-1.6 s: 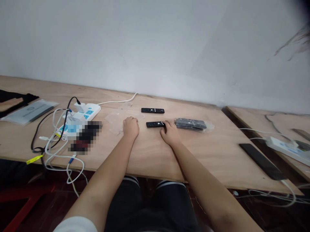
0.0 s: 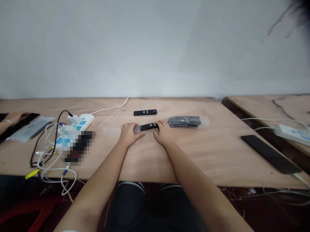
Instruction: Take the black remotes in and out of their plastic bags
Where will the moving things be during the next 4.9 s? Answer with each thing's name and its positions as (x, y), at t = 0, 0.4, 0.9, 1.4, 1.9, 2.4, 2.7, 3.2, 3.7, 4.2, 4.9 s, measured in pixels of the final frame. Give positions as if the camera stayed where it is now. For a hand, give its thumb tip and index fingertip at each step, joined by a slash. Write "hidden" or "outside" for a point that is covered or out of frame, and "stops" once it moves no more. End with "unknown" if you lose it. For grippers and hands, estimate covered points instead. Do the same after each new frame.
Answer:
clear plastic bag: (117, 131) (117, 132) (118, 131) (118, 131) (117, 128) (118, 125) (118, 124) (123, 121) (122, 121) (121, 123) (119, 123)
left hand: (145, 133)/(139, 126) (144, 132)/(137, 127) (147, 135)/(141, 127) (146, 134)/(143, 128) (138, 129)/(139, 127) (136, 129)/(137, 128) (136, 129)/(135, 129) (137, 128)/(137, 130) (137, 128)/(136, 128) (138, 129)/(139, 128) (139, 131)/(139, 125)

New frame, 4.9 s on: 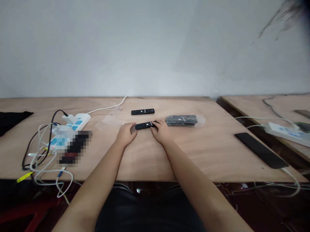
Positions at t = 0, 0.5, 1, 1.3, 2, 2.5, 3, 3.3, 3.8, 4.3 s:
right hand: (151, 127)/(151, 122) (151, 127)/(151, 122) (151, 127)/(151, 123) (152, 126)/(152, 122) (151, 127)/(151, 123) (150, 129)/(150, 125) (149, 129)/(149, 126) stops

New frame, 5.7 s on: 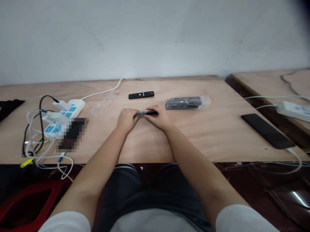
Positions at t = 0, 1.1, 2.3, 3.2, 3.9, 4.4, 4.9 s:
clear plastic bag: (127, 114) (139, 112) (141, 112) (144, 111) stops
right hand: (145, 116)/(145, 109) (152, 107)/(153, 106) (151, 109)/(154, 109) (158, 104)/(161, 106) (156, 105)/(159, 105) (162, 104)/(162, 102) (146, 116)/(144, 106)

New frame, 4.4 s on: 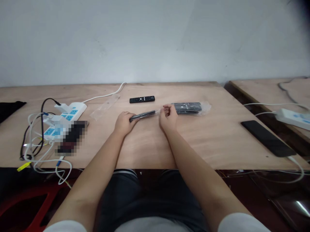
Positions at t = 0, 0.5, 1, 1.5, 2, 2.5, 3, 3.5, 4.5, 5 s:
black remote control: (142, 116) (143, 115) (149, 111) (171, 107) stops
clear plastic bag: (144, 115) (144, 115) (150, 110) (171, 107) stops
left hand: (140, 118)/(138, 118) (140, 118)/(138, 117) (143, 120)/(137, 110) (139, 116)/(135, 114) (138, 116)/(135, 117) (138, 117)/(135, 118) (138, 117)/(135, 118) (138, 116)/(135, 118) (140, 119)/(138, 114) (140, 119)/(139, 115)
right hand: (162, 109)/(163, 107) (147, 120)/(145, 111) (152, 114)/(151, 109) (169, 105)/(175, 98) (165, 109)/(173, 102) (168, 109)/(177, 102) (171, 109)/(180, 99) (160, 111)/(162, 101) (160, 111)/(161, 104) (162, 111)/(164, 102)

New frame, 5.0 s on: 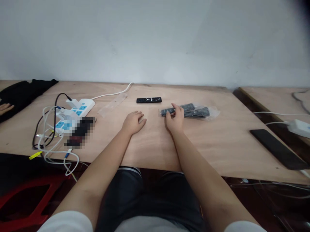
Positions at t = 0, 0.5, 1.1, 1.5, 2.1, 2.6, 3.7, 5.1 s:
black remote control: (177, 110) (174, 113) (173, 112) (172, 111) (183, 103) stops
black remote control: (149, 100) (149, 100) (149, 100) (149, 100) (145, 101) (140, 110) (141, 111) (148, 109)
clear plastic bag: (177, 110) (174, 113) (173, 112) (172, 111) (183, 103) stops
left hand: (146, 120)/(145, 115) (146, 121)/(145, 117) (146, 120)/(145, 118) (146, 120)/(145, 118) (146, 120)/(144, 118) (141, 119)/(143, 119) (129, 104)/(124, 105) (134, 108)/(132, 108)
right hand: (169, 112)/(171, 104) (167, 113)/(171, 101) (165, 110)/(166, 104) (163, 110)/(164, 108) (148, 106)/(150, 99) (148, 115)/(146, 108) (150, 115)/(147, 110) (158, 112)/(153, 106)

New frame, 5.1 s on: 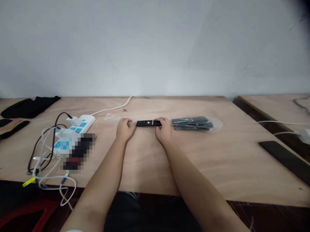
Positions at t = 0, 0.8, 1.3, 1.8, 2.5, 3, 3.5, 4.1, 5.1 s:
clear plastic bag: (119, 119) (122, 119) (120, 122) (120, 126) (118, 126) (120, 126) (121, 127) (125, 127) (129, 128)
left hand: (135, 123)/(132, 122) (138, 126)/(140, 121) (133, 126)/(138, 120) (134, 127)/(137, 121) (136, 126)/(138, 121) (142, 127)/(141, 124) (140, 128)/(139, 124) (143, 130)/(139, 124) (146, 129)/(145, 122)
right hand: (159, 127)/(154, 120) (158, 126)/(156, 119) (158, 126)/(156, 119) (158, 125)/(157, 119) (157, 126)/(155, 120) (157, 126)/(154, 120) (155, 127)/(153, 121) (155, 128)/(151, 121) (145, 127)/(151, 116)

